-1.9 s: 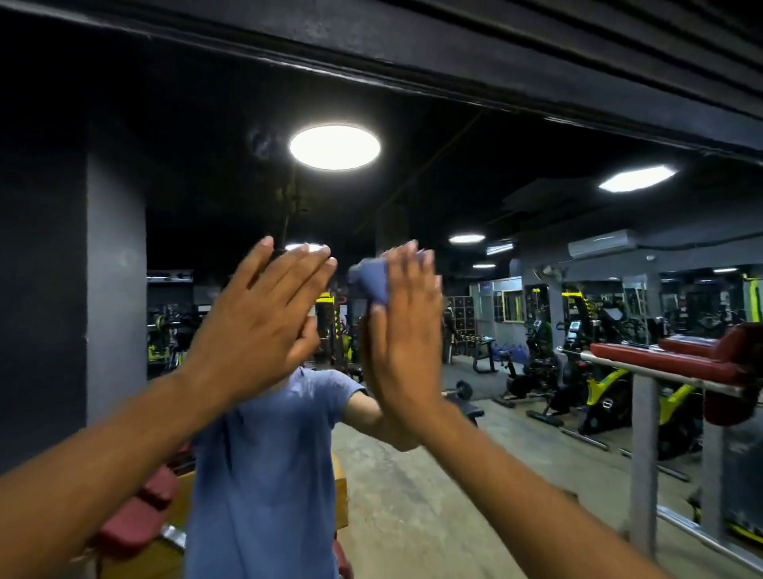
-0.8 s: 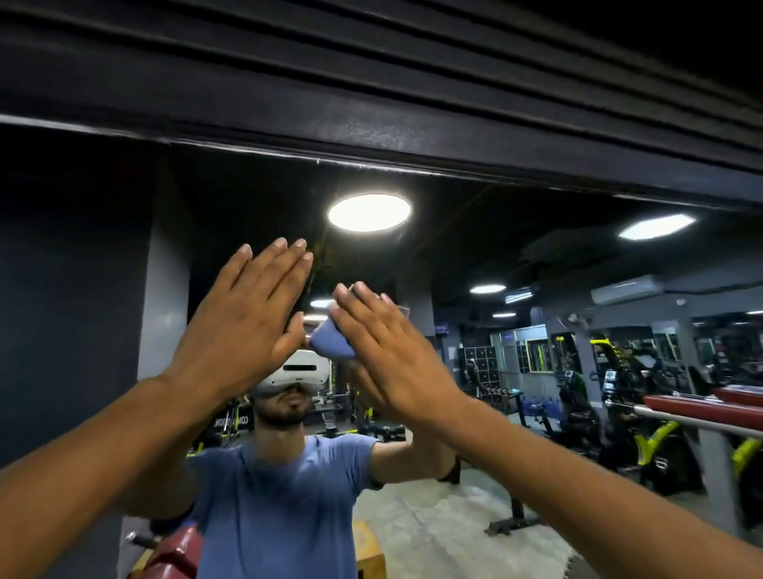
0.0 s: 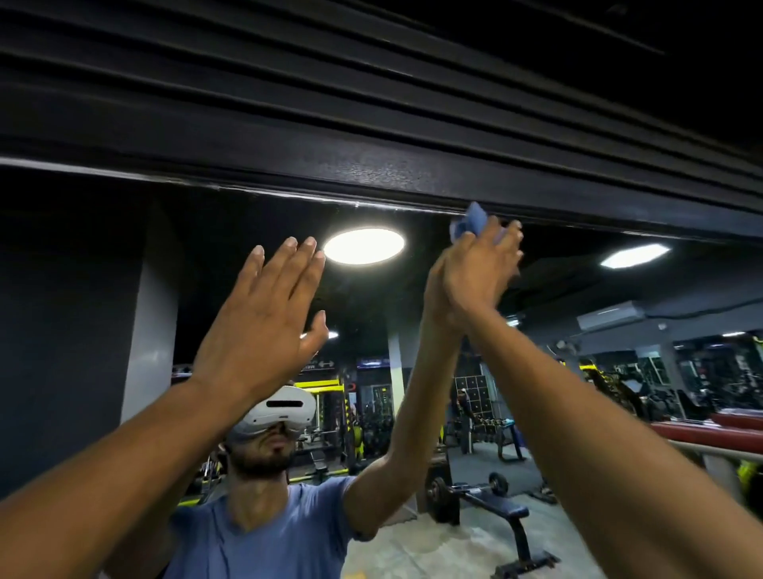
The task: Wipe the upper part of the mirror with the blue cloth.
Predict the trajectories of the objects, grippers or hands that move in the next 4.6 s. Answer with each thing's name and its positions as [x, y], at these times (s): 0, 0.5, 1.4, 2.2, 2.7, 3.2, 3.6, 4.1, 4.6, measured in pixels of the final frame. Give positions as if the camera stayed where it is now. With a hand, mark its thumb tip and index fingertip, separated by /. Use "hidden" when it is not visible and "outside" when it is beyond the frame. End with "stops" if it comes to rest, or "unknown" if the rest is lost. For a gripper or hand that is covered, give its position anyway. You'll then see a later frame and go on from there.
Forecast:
blue cloth: [473, 222] [399, 210] [370, 433] [405, 363] [346, 307] [203, 224] [351, 216] [88, 271] [257, 308]
left hand: [319, 312]/[311, 254] [289, 309]/[280, 248] [341, 462]/[347, 395] [255, 484]/[274, 402] [142, 392]/[155, 312] [89, 342]/[82, 271] [57, 327]/[63, 260] [49, 335]/[38, 257] [52, 482]/[68, 389]
right hand: [472, 234]/[493, 221] [401, 229]/[423, 201] [382, 451]/[387, 388] [408, 381]/[434, 340] [343, 327]/[375, 289] [206, 239]/[236, 199] [351, 234]/[382, 206] [106, 288]/[121, 230] [252, 329]/[298, 287]

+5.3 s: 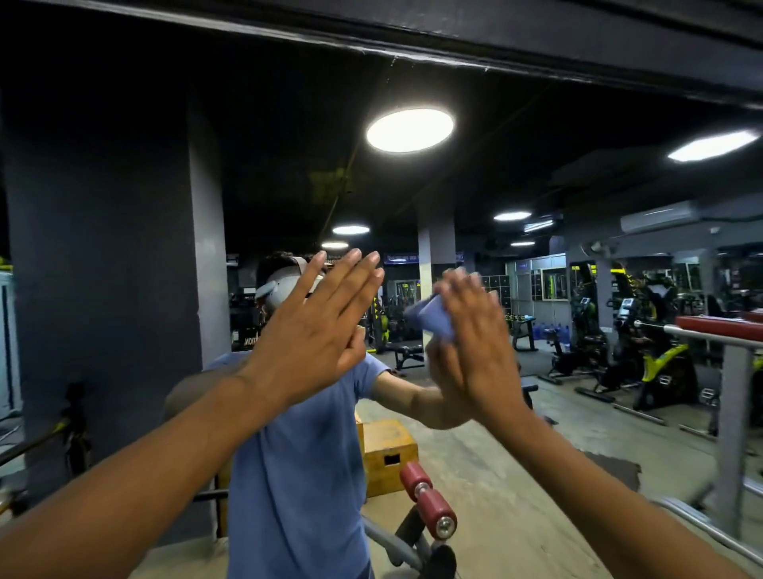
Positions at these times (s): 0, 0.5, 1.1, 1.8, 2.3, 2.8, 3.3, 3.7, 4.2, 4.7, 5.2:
blue cloth: [435, 316] [455, 193] [323, 216] [306, 268] [316, 306] [281, 139] [286, 71] [274, 72] [237, 274] [342, 316] [399, 271]
left hand: [358, 323]/[371, 265] [332, 258]/[330, 194] [301, 225]/[292, 157] [224, 300]/[233, 233] [235, 266]/[246, 220] [255, 173]/[245, 102] [251, 161]/[242, 92] [233, 152]/[215, 82] [220, 269]/[213, 198] [262, 351]/[278, 290] [292, 298]/[298, 233]
right hand: [440, 330]/[453, 282] [456, 210]/[484, 178] [339, 232]/[344, 177] [312, 288]/[333, 235] [317, 319]/[333, 265] [289, 154]/[296, 103] [296, 85]/[313, 39] [284, 88]/[303, 44] [253, 292]/[253, 234] [349, 332]/[364, 282] [401, 287]/[420, 241]

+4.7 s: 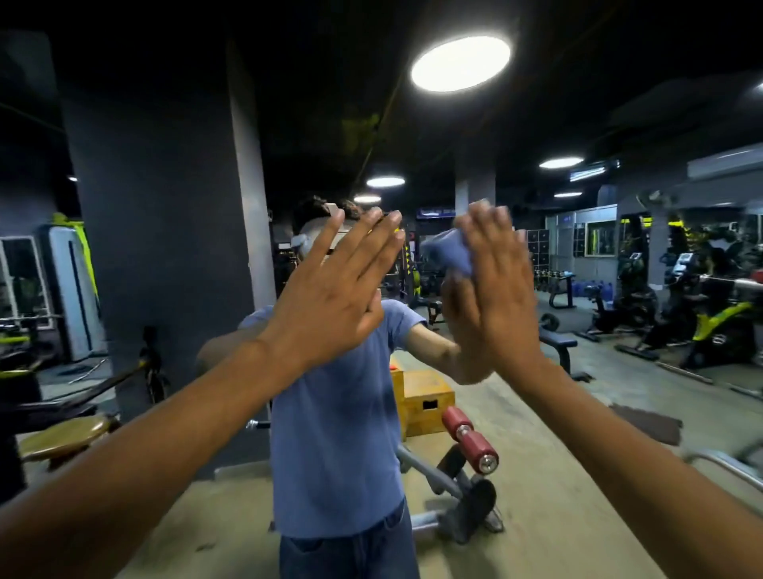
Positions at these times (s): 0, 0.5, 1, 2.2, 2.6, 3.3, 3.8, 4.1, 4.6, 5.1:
blue cloth: [453, 251] [512, 204] [486, 86] [244, 22] outside [266, 28] [275, 112] [286, 218] [310, 196] [360, 192]
left hand: [376, 283]/[393, 223] [405, 232]/[411, 165] [390, 160]/[392, 86] [234, 132]/[211, 51] [160, 118]/[130, 33] [157, 146]/[128, 58] [183, 216]/[165, 135] [188, 225]/[162, 144] [185, 228]/[165, 151] [195, 256]/[190, 186]
right hand: [462, 266]/[476, 216] [516, 221]/[534, 172] [496, 102]/[510, 54] [253, 42]/outside outside [259, 41]/outside [274, 138]/[307, 85] [285, 234]/[312, 179] [311, 216]/[335, 162] [355, 209]/[395, 167]

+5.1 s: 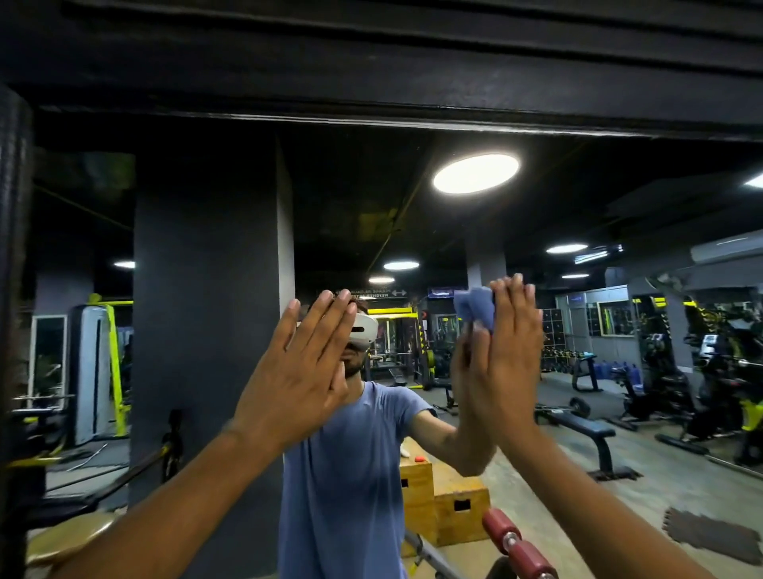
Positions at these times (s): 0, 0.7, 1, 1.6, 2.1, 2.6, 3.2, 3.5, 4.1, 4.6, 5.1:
blue cloth: [479, 307] [324, 342] [347, 197] [260, 173] [211, 184] [216, 260] [296, 281] [293, 379] [292, 306] [203, 249] [159, 219]
left hand: [340, 360]/[344, 303] [298, 332]/[294, 266] [269, 293]/[261, 224] [219, 242]/[212, 185] [184, 231]/[167, 168] [170, 267]/[155, 201] [182, 354]/[188, 291] [199, 395]/[201, 330] [180, 375]/[177, 308] [127, 297]/[105, 220] [128, 270]/[105, 194]
right hand: [481, 322]/[506, 287] [335, 357]/[336, 304] [348, 213]/[373, 181] [266, 188]/[283, 145] [221, 196]/[231, 149] [223, 272]/[235, 223] [295, 297]/[326, 258] [296, 396]/[316, 345] [293, 323]/[323, 281] [209, 267]/[232, 220] [166, 237]/[182, 190]

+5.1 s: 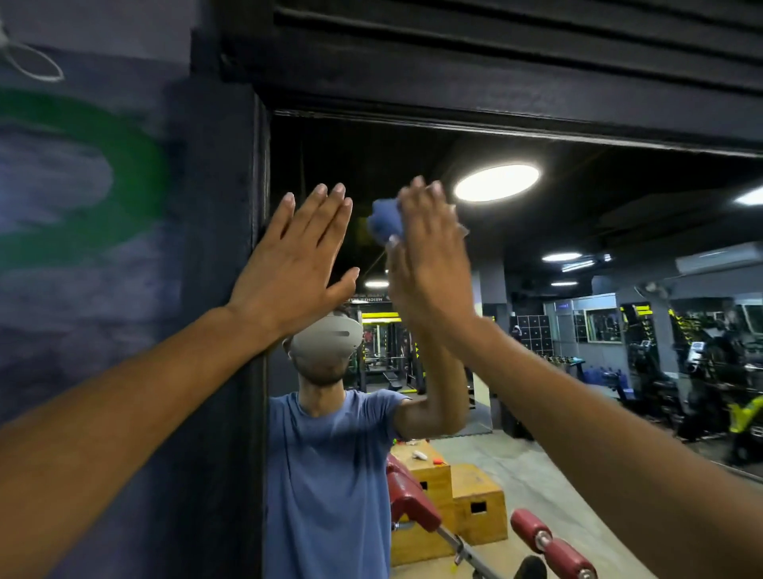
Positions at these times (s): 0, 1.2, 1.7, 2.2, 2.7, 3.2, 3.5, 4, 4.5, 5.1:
blue cloth: [387, 218] [355, 135] [258, 141] [269, 254] [367, 246] [420, 188] [392, 183] [338, 276] [308, 303] [284, 381]
left hand: [355, 266]/[342, 194] [306, 236]/[302, 179] [282, 258]/[262, 189] [246, 301]/[234, 236] [288, 325]/[303, 261] [309, 327]/[299, 261] [309, 261]/[295, 199] [280, 325]/[282, 260] [248, 367]/[237, 296] [256, 346]/[269, 292]
right hand: [397, 235]/[410, 192] [356, 152]/[374, 121] [267, 158]/[274, 123] [296, 278]/[275, 227] [379, 265]/[372, 208] [428, 202]/[445, 164] [398, 195]/[417, 153] [354, 289]/[351, 238] [324, 320]/[319, 264] [301, 398]/[304, 335]

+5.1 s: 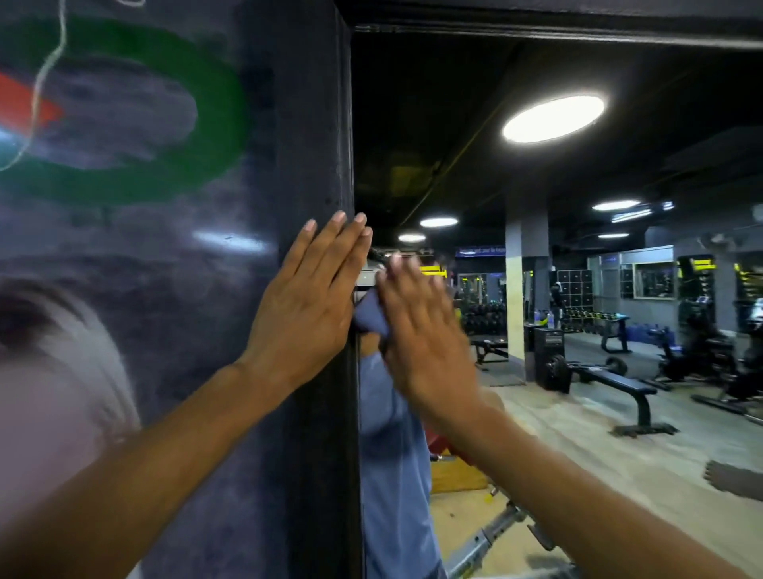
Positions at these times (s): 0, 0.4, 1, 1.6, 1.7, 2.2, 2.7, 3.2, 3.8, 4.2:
blue cloth: [372, 312] [459, 241] [443, 277] [632, 321] [624, 276] [446, 369] [380, 345] [385, 513] outside outside
left hand: [351, 275]/[358, 224] [413, 284]/[415, 216] [424, 304]/[429, 238] [426, 304]/[431, 236] [424, 303]/[430, 238] [380, 368]/[396, 310] [334, 436]/[337, 372] [325, 577]/[339, 508] outside/[341, 539] outside/[340, 539]
right hand: [387, 328]/[391, 268] [466, 254]/[491, 206] [449, 291]/[455, 238] [630, 332]/[668, 309] [621, 288]/[660, 274] [451, 383]/[466, 331] [391, 357]/[404, 306] [398, 522]/[404, 467] outside outside

